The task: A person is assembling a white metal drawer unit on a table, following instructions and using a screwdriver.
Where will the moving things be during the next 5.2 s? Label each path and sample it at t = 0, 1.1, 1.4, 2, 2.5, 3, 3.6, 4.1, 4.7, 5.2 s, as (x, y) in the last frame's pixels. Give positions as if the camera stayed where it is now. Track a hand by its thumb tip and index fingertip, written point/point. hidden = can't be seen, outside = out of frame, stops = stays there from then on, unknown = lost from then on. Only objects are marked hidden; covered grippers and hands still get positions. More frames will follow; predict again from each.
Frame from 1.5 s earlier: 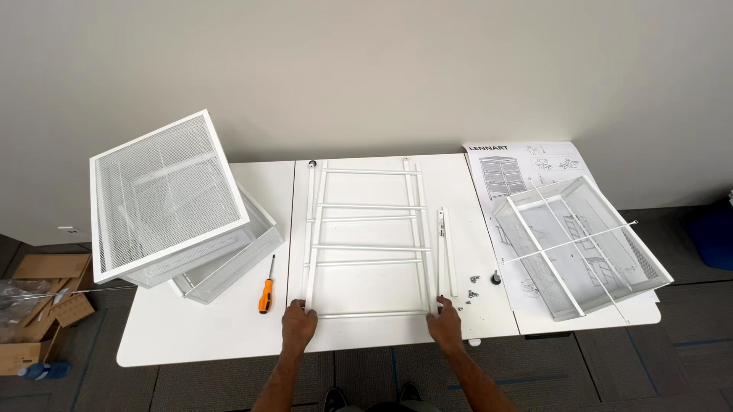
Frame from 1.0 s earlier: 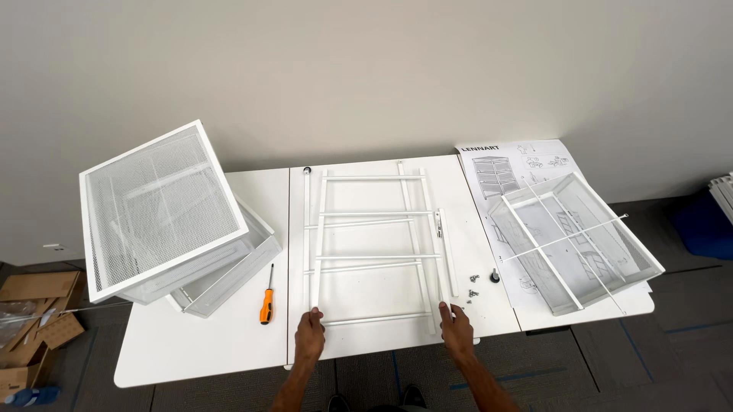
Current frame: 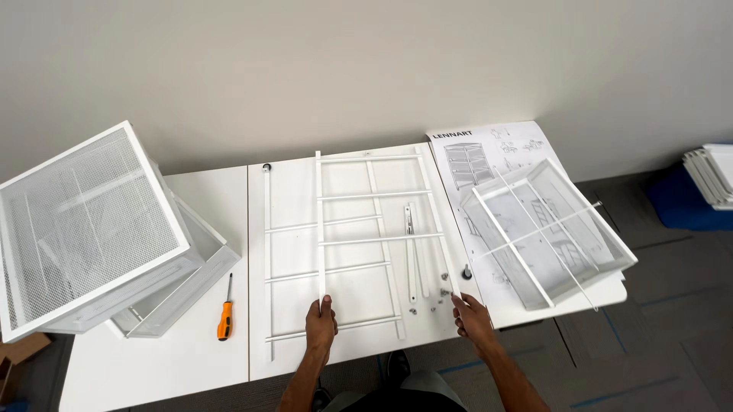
white ladder-like side frame: (379, 224) (366, 218) (377, 225) (352, 214) (347, 206) (349, 186) (355, 220) (302, 132) (285, 164) (312, 212)
left hand: (326, 295)/(327, 312) (301, 294)/(306, 319) (312, 293)/(318, 312) (259, 262)/(264, 283) (245, 254)/(249, 275) (224, 211)/(225, 239) (169, 167)/(210, 188) (348, 226)/(328, 183) (196, 165)/(229, 161) (217, 201)/(238, 199)
right hand: (454, 298)/(450, 294) (445, 276)/(429, 293) (446, 269)/(435, 277) (420, 257)/(406, 261) (414, 246)/(416, 231) (410, 238)/(412, 221) (403, 271)/(423, 267) (343, 229)/(355, 243) (385, 207)/(399, 198) (403, 234)/(389, 236)

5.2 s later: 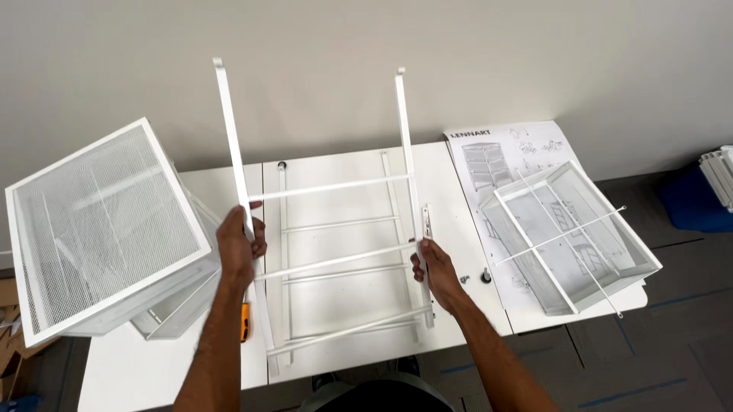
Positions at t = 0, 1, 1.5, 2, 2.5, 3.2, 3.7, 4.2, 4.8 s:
white ladder-like side frame: (334, 217) (377, 148) (391, 132) (365, 185) (320, 204) (257, 174) (328, 169) (329, 174) (317, 183)
left hand: (239, 206)/(260, 204) (343, 320)/(336, 273) (337, 303)/(341, 285) (236, 293)/(252, 277) (275, 276)/(253, 253) (310, 247)/(311, 245) (225, 242)/(260, 245) (220, 231)/(250, 250) (217, 231)/(241, 256)
right hand: (426, 240)/(410, 242) (422, 232)/(408, 252) (396, 236)/(383, 253) (396, 261)/(390, 267) (381, 272)/(378, 273) (381, 340)/(365, 342) (434, 198)/(426, 194) (448, 220)/(441, 220) (442, 262)/(451, 256)

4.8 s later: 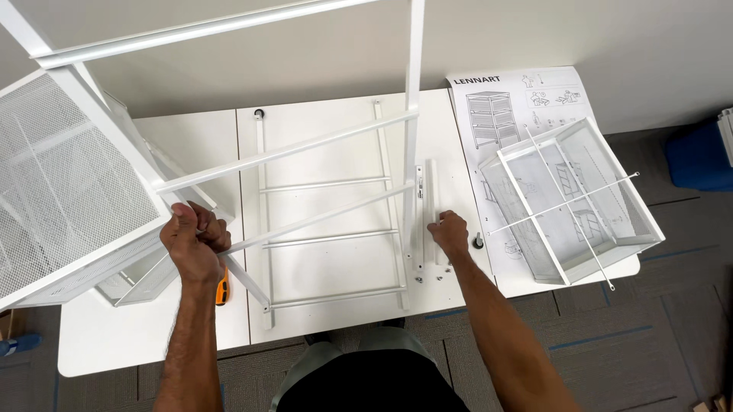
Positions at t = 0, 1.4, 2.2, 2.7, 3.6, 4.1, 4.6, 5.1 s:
white ladder-like side frame: (289, 143) (276, 135) (278, 136) (285, 134) (305, 165) (320, 175) (294, 169) (299, 175)
plain white crossbar: (434, 209) (465, 304) (475, 308) (479, 309) (452, 285) (457, 290) (430, 265) (458, 351)
left hand: (167, 203)/(201, 228) (172, 201)/(206, 223) (176, 204)/(212, 224) (191, 205)/(211, 234) (200, 244)/(230, 262) (206, 250)/(231, 269) (188, 245)/(216, 264) (173, 225)/(206, 249)
right hand: (433, 226)/(442, 218) (452, 276)/(469, 280) (446, 264)/(468, 274) (443, 265)/(458, 275) (449, 261)/(440, 262) (446, 260)/(437, 261) (501, 313)/(486, 303) (407, 262)/(409, 231)

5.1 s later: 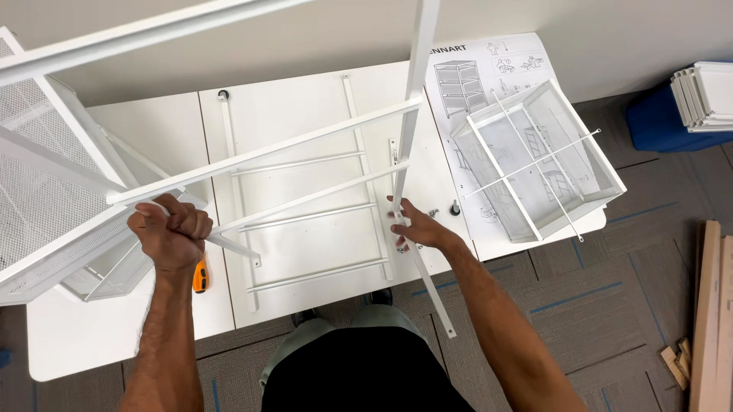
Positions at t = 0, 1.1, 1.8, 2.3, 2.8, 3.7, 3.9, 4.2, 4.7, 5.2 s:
white ladder-like side frame: (266, 147) (262, 118) (194, 121) (180, 124) (188, 130) (208, 127) (233, 123) (233, 114) (211, 109) (215, 76)
plain white crossbar: (424, 275) (391, 197) (349, 135) (329, 114) (322, 102) (337, 113) (342, 125) (344, 122) (345, 123) (365, 132)
white crossbar with label: (395, 183) (395, 183) (395, 183) (397, 186) (369, 229) (340, 242) (339, 247) (336, 249) (322, 249) (301, 243)
left hand: (133, 204)/(174, 229) (140, 199)/(179, 219) (183, 239)/(221, 255) (200, 238)/(235, 246) (223, 243)/(247, 248) (228, 236)/(255, 244) (240, 229)/(264, 242) (237, 222)/(266, 238) (207, 214)/(232, 233) (182, 164)/(196, 191)
right hand: (384, 231)/(385, 202) (401, 231)/(410, 227) (406, 200)/(417, 188) (399, 213)/(405, 195) (397, 243)/(395, 231) (378, 242)/(373, 234) (368, 251)/(364, 241) (363, 256)/(359, 246) (350, 252)/(349, 233) (409, 182)/(412, 165)

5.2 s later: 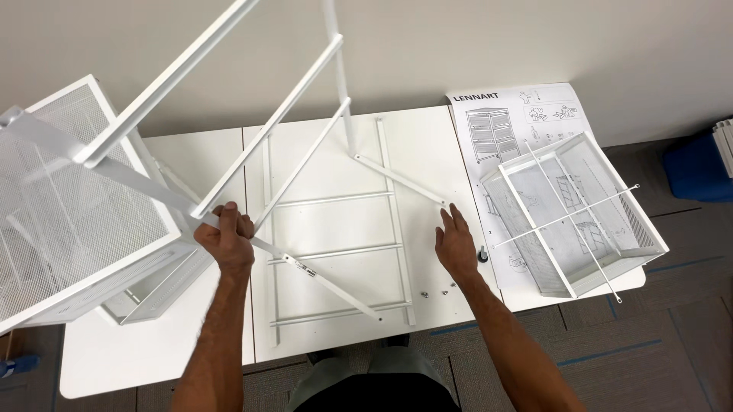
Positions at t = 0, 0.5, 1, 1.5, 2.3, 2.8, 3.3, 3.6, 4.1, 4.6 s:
white ladder-like side frame: (266, 124) (328, 111) (360, 88) (358, 90) (356, 85) (358, 85) (361, 89) stops
plain white crossbar: (401, 180) (417, 206) (424, 214) (425, 215) (424, 216) stops
white crossbar with label: (332, 287) (303, 266) (297, 229) stops
left hand: (228, 204)/(238, 230) (253, 154)/(255, 180) (285, 112)/(277, 115) (287, 153)/(267, 128) (286, 158)/(263, 130) (285, 145)/(260, 115) (284, 238)/(272, 220) (322, 294)/(336, 303) (366, 319)/(372, 315) (230, 302)/(222, 300)
right hand: (440, 228)/(443, 211) (434, 246)/(437, 234) (428, 252)/(435, 245) (431, 250)/(438, 240) (435, 256)/(439, 242) (459, 180)/(466, 161) (436, 238)/(441, 226) (436, 298)/(427, 310) (453, 300)/(452, 301) (452, 298)/(451, 301)

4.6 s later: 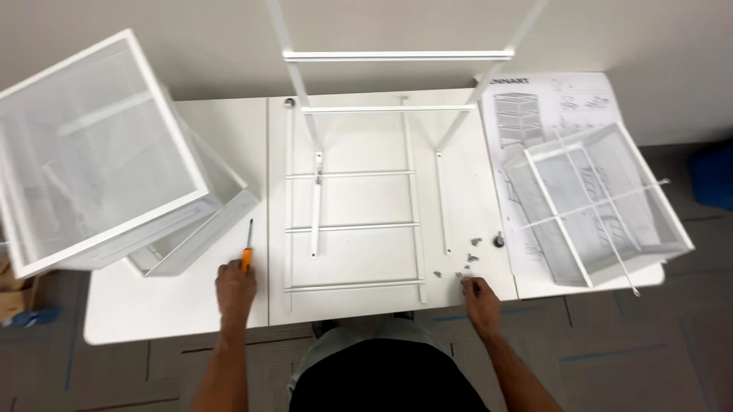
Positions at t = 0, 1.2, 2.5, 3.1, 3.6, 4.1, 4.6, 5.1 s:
white ladder-like side frame: (397, 55) (397, 55) (397, 55) (397, 55) (397, 55) (397, 55) (404, 57) (408, 84)
white crossbar with label: (316, 204) (316, 204) (316, 204) (316, 204) (316, 204) (316, 204) (316, 204) (333, 232)
orange-handled screwdriver: (246, 254) (495, 279) (434, 270) (364, 281) (348, 280) (409, 260) (424, 240) (387, 232)
small metal screw: (438, 274) (445, 272) (389, 252) (337, 257) (324, 245) (377, 233) (389, 218) (355, 210)
left hand: (249, 266)/(240, 264) (431, 270)/(437, 271) (382, 255)/(388, 249) (336, 259)/(344, 252) (305, 261)/(300, 223) (310, 174)/(292, 139) (311, 120)/(315, 116) (308, 156)/(317, 150)
right hand: (467, 279)/(465, 282) (499, 289)/(491, 279) (436, 278)/(427, 261) (374, 281)/(364, 276) (357, 284)/(352, 276) (411, 273)/(407, 261) (425, 252)/(417, 241) (391, 243)/(386, 234)

